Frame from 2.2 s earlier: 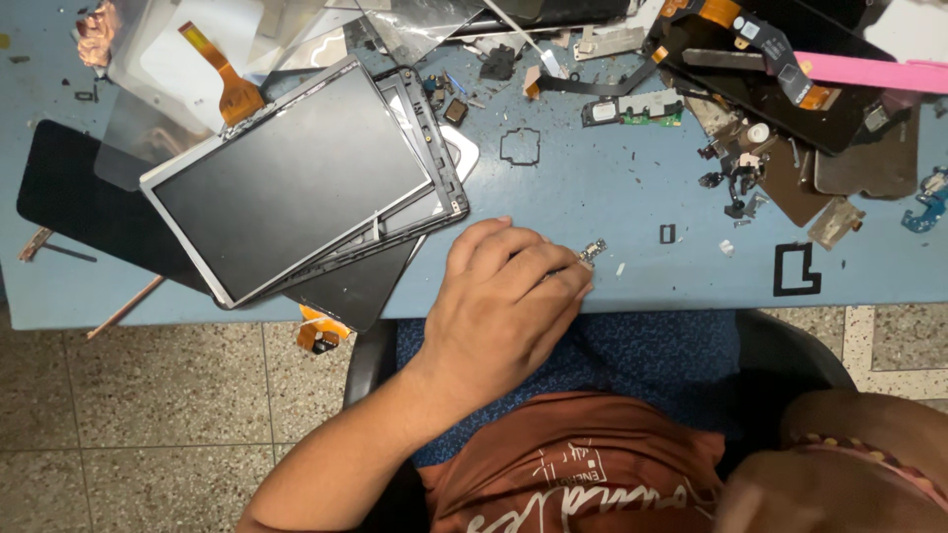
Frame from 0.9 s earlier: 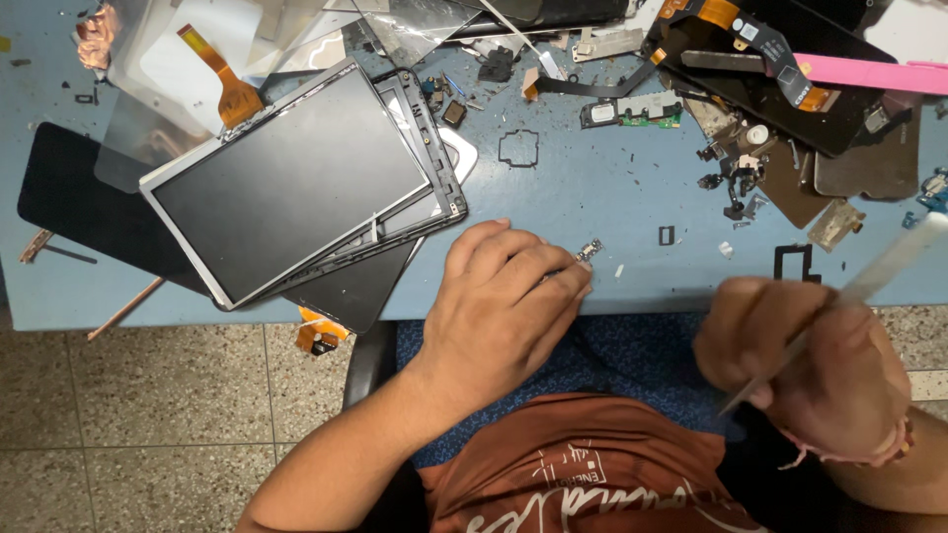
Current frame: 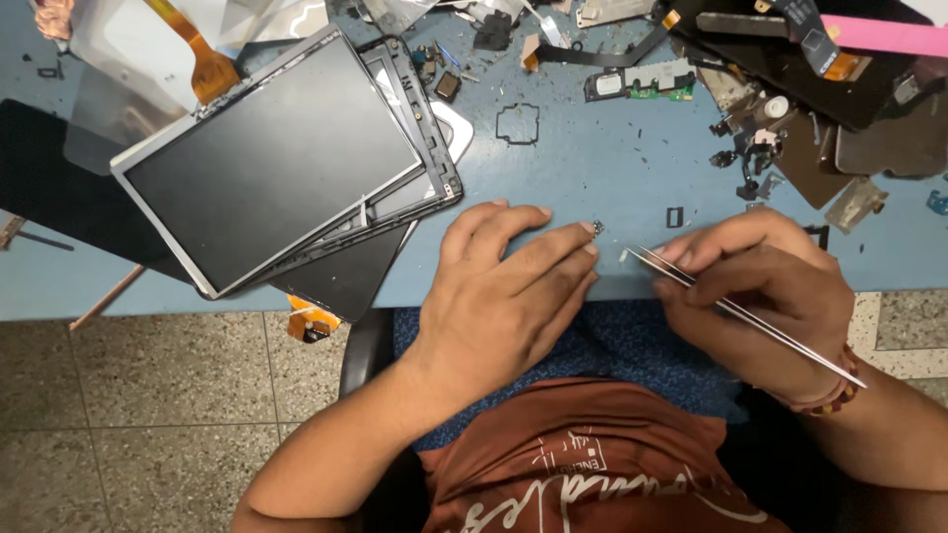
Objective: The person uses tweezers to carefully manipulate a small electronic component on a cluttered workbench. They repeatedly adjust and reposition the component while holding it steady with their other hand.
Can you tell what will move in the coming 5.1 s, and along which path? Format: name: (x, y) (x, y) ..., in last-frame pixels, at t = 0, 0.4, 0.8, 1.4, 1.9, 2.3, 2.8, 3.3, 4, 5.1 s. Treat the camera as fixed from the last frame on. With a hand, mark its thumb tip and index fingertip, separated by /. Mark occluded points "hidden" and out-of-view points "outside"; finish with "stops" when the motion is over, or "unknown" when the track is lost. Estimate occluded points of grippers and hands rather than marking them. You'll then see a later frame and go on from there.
small dark circuit board: (594, 231) (590, 232) (588, 231) (591, 230) (587, 232) (587, 232) (589, 230) (588, 236) (597, 262) (606, 255)
long metal tweezers: (745, 315) (717, 314) (702, 309) (699, 309) (680, 313) (677, 315) (676, 317) (674, 316) (674, 319) (699, 311)
right hand: (661, 296)/(698, 297) (644, 290)/(668, 287) (638, 290)/(657, 283) (631, 285)/(652, 283) (622, 282)/(643, 291) (622, 288)/(641, 295) (622, 286)/(643, 293) (618, 287)/(638, 288) (620, 287)/(639, 290) (634, 281)/(668, 282)

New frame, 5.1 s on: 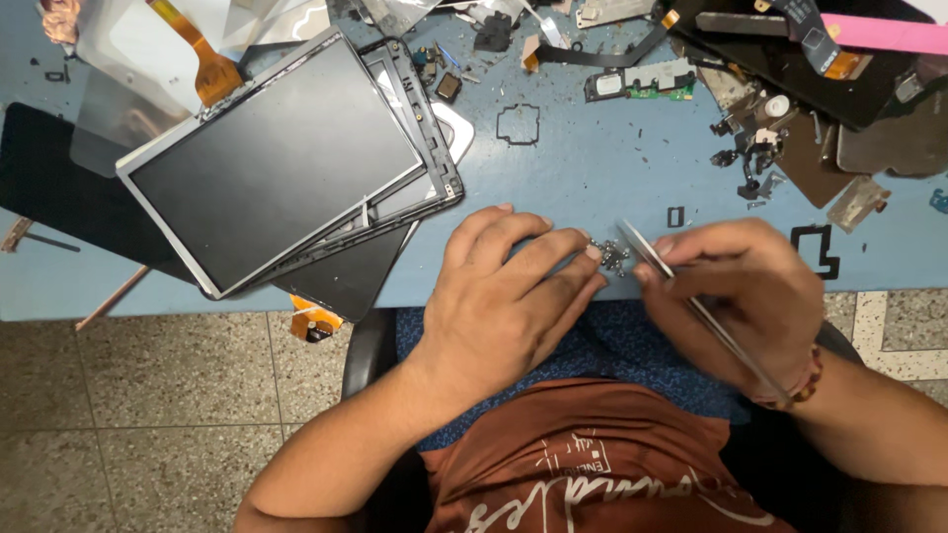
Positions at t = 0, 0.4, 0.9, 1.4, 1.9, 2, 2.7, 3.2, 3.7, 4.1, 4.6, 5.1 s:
small dark circuit board: (609, 255) (612, 254) (612, 252) (612, 251) (614, 253) (613, 251) (615, 231) stops
long metal tweezers: (702, 311) (710, 312) (698, 308) (675, 323) (660, 321) (659, 317) (673, 328) (694, 323) (688, 326) (687, 328) (674, 326) (677, 320)
right hand: (637, 281)/(671, 282) (640, 293)/(670, 287) (635, 294)/(663, 289) (624, 297)/(642, 301) (621, 299)/(627, 306) (622, 295)/(629, 302) (620, 290)/(644, 306) (629, 295)/(660, 302) (626, 297)/(660, 300) (624, 299)/(658, 303) (621, 293)/(642, 313) (620, 297)/(644, 306)

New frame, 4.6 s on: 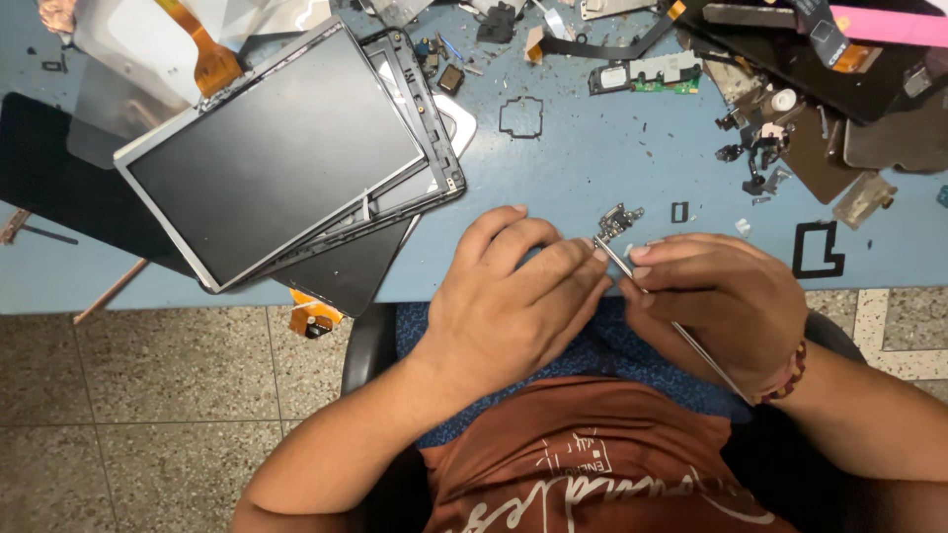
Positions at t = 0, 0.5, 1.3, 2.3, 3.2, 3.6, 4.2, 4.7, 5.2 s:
small dark circuit board: (616, 224) (615, 223) (618, 228) (609, 212) (604, 224) (607, 230) (600, 234) stops
long metal tweezers: (674, 323) (678, 318) (698, 314) (682, 309) (693, 343) (698, 344) (688, 330) stops
left hand: (598, 285)/(601, 255) (598, 282)/(596, 256) (596, 278)/(596, 247) (591, 272)/(591, 226) (597, 284)/(593, 223) (594, 276)/(593, 225) (591, 276)/(594, 241) stops
right hand: (621, 290)/(643, 310) (620, 294)/(644, 303) (638, 288)/(667, 290) (630, 275)/(635, 259) (633, 340)/(625, 294) (661, 363)/(632, 303) (633, 300)/(657, 294) (636, 297)/(642, 298) (627, 304)/(646, 297)

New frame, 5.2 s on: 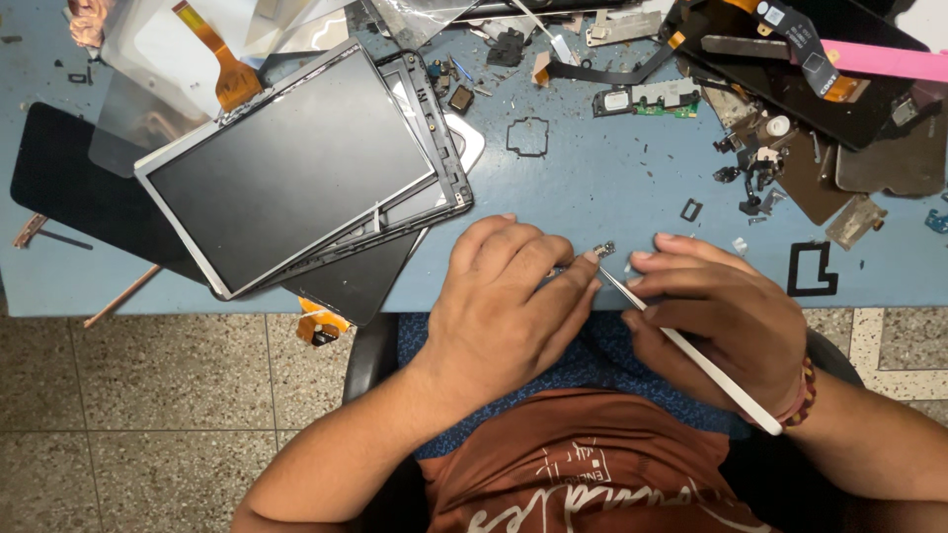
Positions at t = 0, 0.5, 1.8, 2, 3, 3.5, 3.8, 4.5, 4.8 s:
small dark circuit board: (600, 252) (599, 252) (601, 260) (602, 260) (604, 268) (605, 274) stops
left hand: (591, 290)/(593, 259) (591, 290)/(592, 262) (595, 296)/(592, 266) (594, 296)/(592, 266) (606, 320)/(599, 280) (607, 323)/(604, 292) (607, 326)/(603, 291) (605, 327)/(603, 299) (605, 328)/(605, 300)

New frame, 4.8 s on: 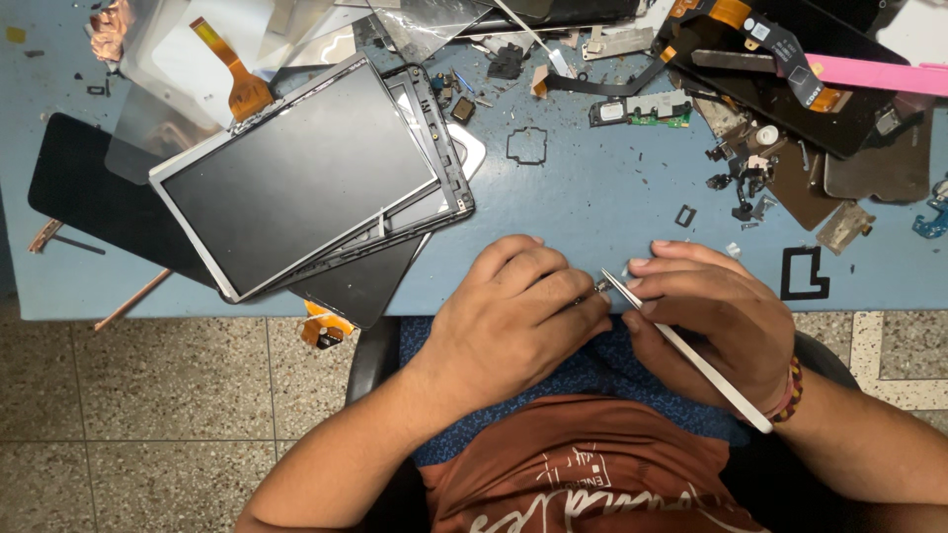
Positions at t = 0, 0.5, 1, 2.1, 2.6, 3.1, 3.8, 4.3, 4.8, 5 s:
long metal tweezers: (687, 351) (683, 351) (703, 352) hidden hidden (790, 385) (718, 356) (710, 353) (707, 347) (705, 346)
left hand: (604, 332)/(603, 304) (601, 319)/(594, 283) (599, 318)/(596, 293) (598, 314)/(594, 291) (597, 313)/(594, 290) (599, 335)/(599, 300) (600, 336)/(597, 310) (598, 317)/(594, 292) stops
right hand: (626, 312)/(647, 302) (625, 313)/(647, 302) (648, 327)/(663, 311) (801, 419)/(779, 420) (812, 397)/(782, 415) (710, 363)/(721, 372) (639, 339)/(662, 309) (634, 331)/(660, 309) (633, 324)/(656, 299) (631, 322)/(656, 296)

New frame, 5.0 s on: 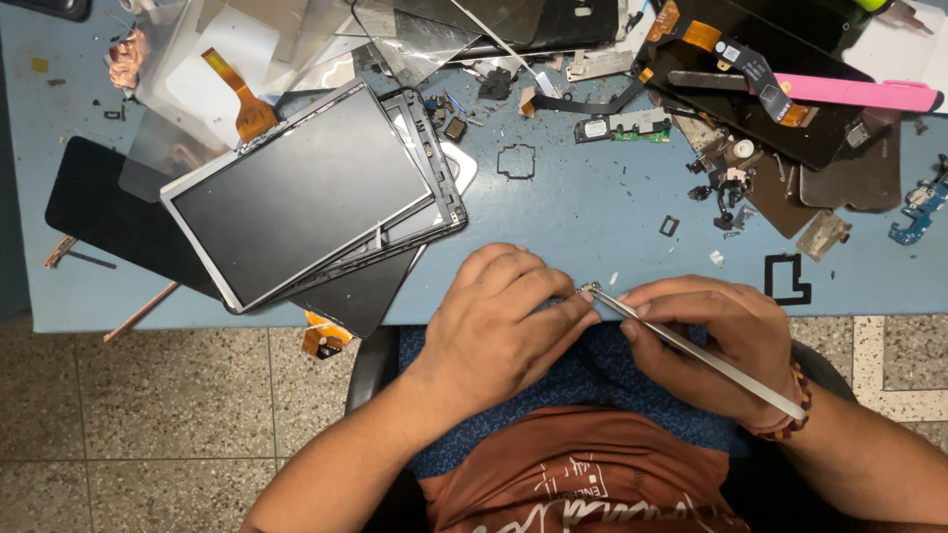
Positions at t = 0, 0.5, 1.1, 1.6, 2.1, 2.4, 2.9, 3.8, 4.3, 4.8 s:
long metal tweezers: (698, 352) (706, 348) (714, 346) (704, 343) (701, 345) (700, 345) (683, 356) (681, 350) (654, 363) (687, 341)
right hand: (625, 331)/(649, 304) (634, 331)/(658, 302) (638, 325)/(672, 296) (633, 323)/(662, 296) (628, 324)/(653, 306) (628, 321)/(651, 306) (620, 331)/(625, 323) (611, 325)/(641, 315) (606, 328)/(604, 317) (611, 316)/(627, 305)

